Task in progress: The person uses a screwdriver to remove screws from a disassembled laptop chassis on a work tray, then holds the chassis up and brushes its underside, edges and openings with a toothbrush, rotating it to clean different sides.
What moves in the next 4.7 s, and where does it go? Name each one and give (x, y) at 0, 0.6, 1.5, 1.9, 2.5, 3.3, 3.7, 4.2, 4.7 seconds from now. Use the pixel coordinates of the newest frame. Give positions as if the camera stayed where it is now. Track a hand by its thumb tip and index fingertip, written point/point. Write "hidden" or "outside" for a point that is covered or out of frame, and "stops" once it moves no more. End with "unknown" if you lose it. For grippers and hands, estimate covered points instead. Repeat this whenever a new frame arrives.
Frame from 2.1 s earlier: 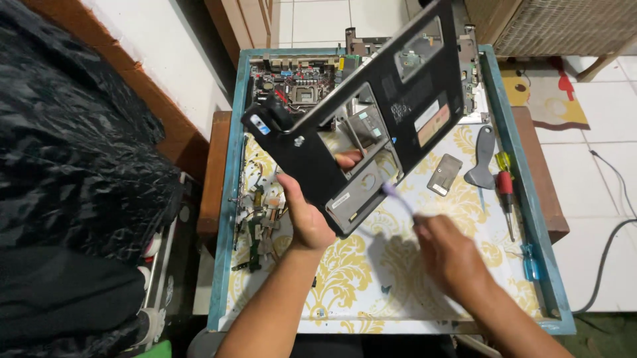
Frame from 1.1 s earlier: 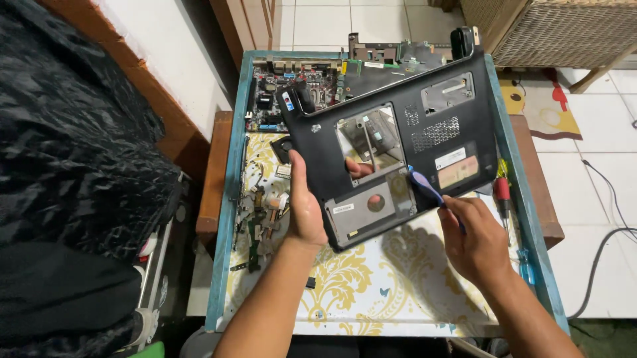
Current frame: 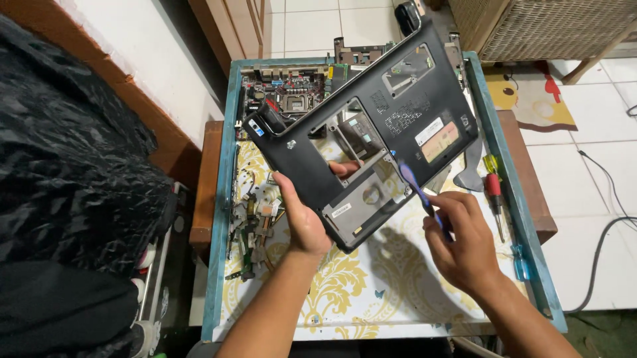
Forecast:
black laptop bottom chassis: (391, 139) (402, 146) (399, 143) (403, 144) (441, 190) (424, 177) (425, 174) (398, 142) (443, 194)
purple and blue toothbrush: (422, 195) (374, 220) (401, 197) (424, 182) (448, 167) (441, 174) (440, 173) (425, 185) (445, 165)
left hand: (272, 177)/(340, 170) (298, 191)/(365, 172) (351, 192)/(360, 172) (356, 192)/(348, 152) (375, 214)/(385, 173) (357, 205)/(366, 161) (356, 205)/(365, 158) (345, 185)/(339, 148) (375, 217)/(389, 175)
right hand: (427, 216)/(426, 198) (398, 247)/(389, 230) (421, 226)/(415, 210) (440, 208)/(433, 197) (460, 198)/(462, 182) (461, 210)/(455, 188) (457, 205)/(455, 187) (452, 212)/(439, 201) (462, 200)/(460, 184)

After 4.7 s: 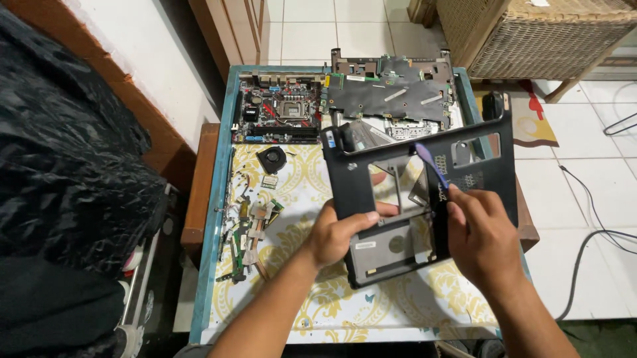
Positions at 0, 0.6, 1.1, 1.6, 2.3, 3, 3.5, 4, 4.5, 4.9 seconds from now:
black laptop bottom chassis: (436, 199) (434, 190) (445, 196) (425, 159) (377, 106) (396, 123) (415, 164) (402, 170) (378, 152) (332, 136)
purple and blue toothbrush: (438, 172) (399, 205) (415, 192) (374, 189) (372, 189) (377, 198) (445, 143) (526, 144) (492, 151) (398, 221)
left hand: (369, 221)/(383, 180) (360, 195)/(383, 180) (383, 220)/(397, 193) (374, 215)/(385, 193) (349, 193)/(351, 167) (355, 202)/(360, 204) (359, 210)/(370, 180) (282, 164)/(331, 145) (368, 207)/(381, 168) (355, 190)/(351, 152)
right hand: (454, 205)/(452, 190) (422, 235)/(415, 215) (434, 221)/(431, 208) (400, 218)/(393, 204) (390, 226)/(391, 213) (396, 235)/(392, 220) (453, 179)/(454, 172) (511, 184)/(500, 164) (478, 181)/(475, 172) (413, 259)/(401, 233)

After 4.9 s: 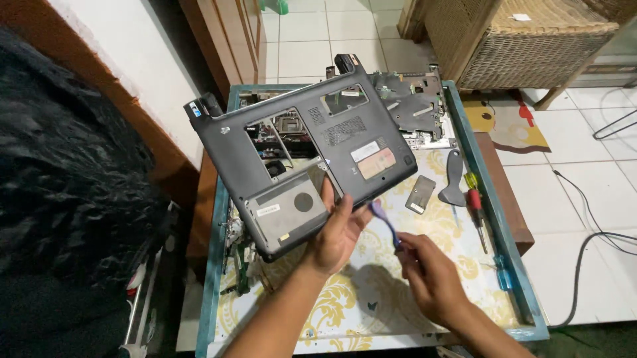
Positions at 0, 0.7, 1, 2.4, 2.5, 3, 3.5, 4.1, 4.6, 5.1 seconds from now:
black laptop bottom chassis: (324, 149) (323, 151) (315, 149) (342, 161) (331, 157) (300, 147) (346, 155) (300, 144) (308, 143) (328, 143)
purple and blue toothbrush: (391, 228) (399, 217) (404, 210) (390, 226) (418, 201) (414, 206) (449, 200) (385, 238) (395, 235) (388, 242)
left hand: (348, 199)/(343, 164) (342, 206)/(333, 170) (345, 208)/(327, 163) (365, 221)/(355, 182) (358, 215)/(346, 173) (322, 202)/(336, 184) (343, 218)/(353, 185) (332, 208)/(334, 187) (329, 209)/(330, 184) (341, 221)/(347, 208)
right hand: (408, 265)/(395, 240) (405, 248)/(402, 230) (414, 248)/(409, 226) (402, 253)/(396, 235) (426, 241)/(423, 216) (422, 238)/(421, 219) (430, 234)/(430, 211) (401, 248)/(394, 241) (408, 247)/(400, 241) (404, 255)/(396, 246)

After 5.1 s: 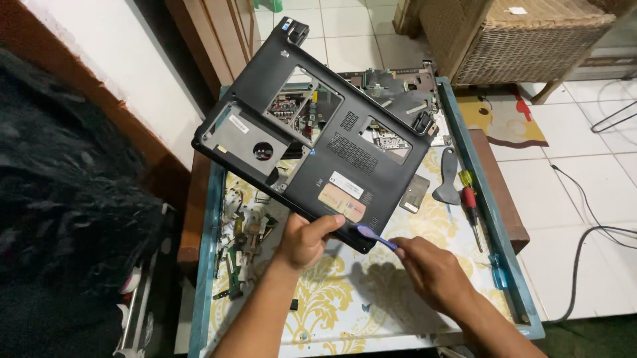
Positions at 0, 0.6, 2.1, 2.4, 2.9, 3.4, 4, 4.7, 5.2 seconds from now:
black laptop bottom chassis: (320, 142) (318, 145) (345, 153) (357, 159) (369, 180) (356, 170) (367, 178) (342, 158) (300, 140)
purple and blue toothbrush: (383, 242) (391, 229) (379, 233) (385, 220) (397, 206) (395, 209) (406, 203) (400, 208) (370, 246)
left hand: (335, 221)/(341, 208) (330, 220)/(337, 202) (351, 225)/(359, 211) (339, 225)/(342, 225) (338, 231)/(344, 225) (326, 222)/(337, 208) (334, 232)/(336, 231) (322, 219)/(330, 207) (297, 200)/(299, 183)
right hand: (400, 254)/(392, 245) (407, 244)/(404, 234) (390, 256)/(388, 237) (407, 242)/(400, 226) (417, 238)/(412, 219) (414, 239)/(408, 220) (421, 235)/(417, 216) (417, 239)/(411, 222) (394, 267)/(383, 249)

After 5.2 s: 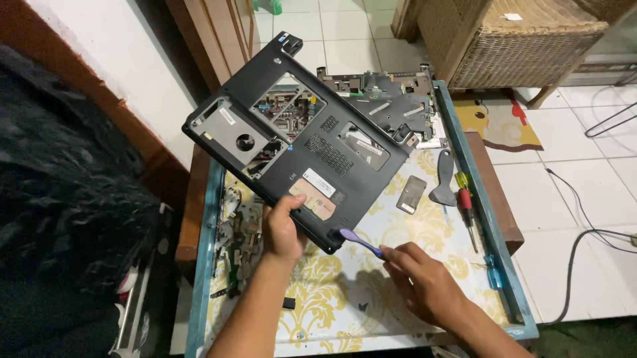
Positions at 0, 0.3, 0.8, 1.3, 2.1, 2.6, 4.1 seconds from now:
black laptop bottom chassis: (301, 141) (310, 146) (347, 172) (362, 170) (332, 141) (358, 153) (367, 156)
purple and blue toothbrush: (368, 247) (395, 219) (463, 184) (471, 201) (390, 239) (406, 216) (400, 219)
left hand: (296, 201)/(299, 183) (301, 203)/(304, 185) (328, 210)/(320, 198) (308, 246)/(340, 204) (350, 242)/(360, 204) (349, 254)/(370, 221) (328, 240)/(363, 224)
right hand: (392, 268)/(381, 250) (412, 246)/(404, 229) (454, 213)/(453, 201) (434, 228)/(442, 227) (410, 251)/(406, 245) (422, 231)/(418, 227) (415, 237)/(418, 228)

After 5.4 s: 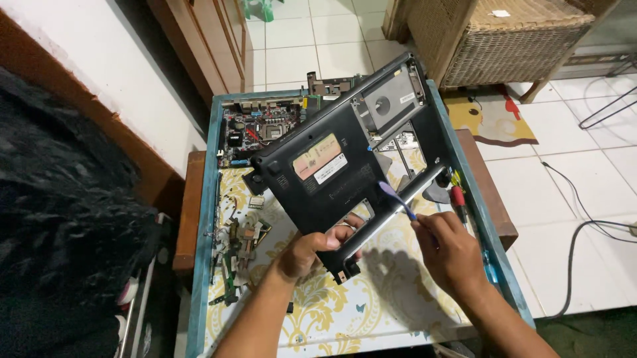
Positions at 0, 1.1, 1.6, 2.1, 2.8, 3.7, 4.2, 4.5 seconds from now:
black laptop bottom chassis: (370, 163) (367, 160) (362, 156) (338, 139) (318, 131) (292, 126) (343, 134) (340, 134)
purple and blue toothbrush: (402, 204) (402, 206) (405, 204) (366, 241) (361, 250) (364, 243) (385, 225) (380, 230)
left hand: (332, 246)/(364, 228) (327, 241)/(358, 225) (322, 238)/(357, 221) (315, 224)/(345, 202) (308, 210)/(341, 193) (280, 198)/(322, 185) (315, 217)/(352, 203) (317, 221)/(353, 204)
right hand: (416, 225)/(420, 220) (414, 229)/(418, 225) (418, 227)/(421, 223) (388, 258)/(387, 252) (384, 265)/(382, 255) (380, 261)/(380, 250) (399, 242)/(401, 232) (397, 246)/(399, 240)

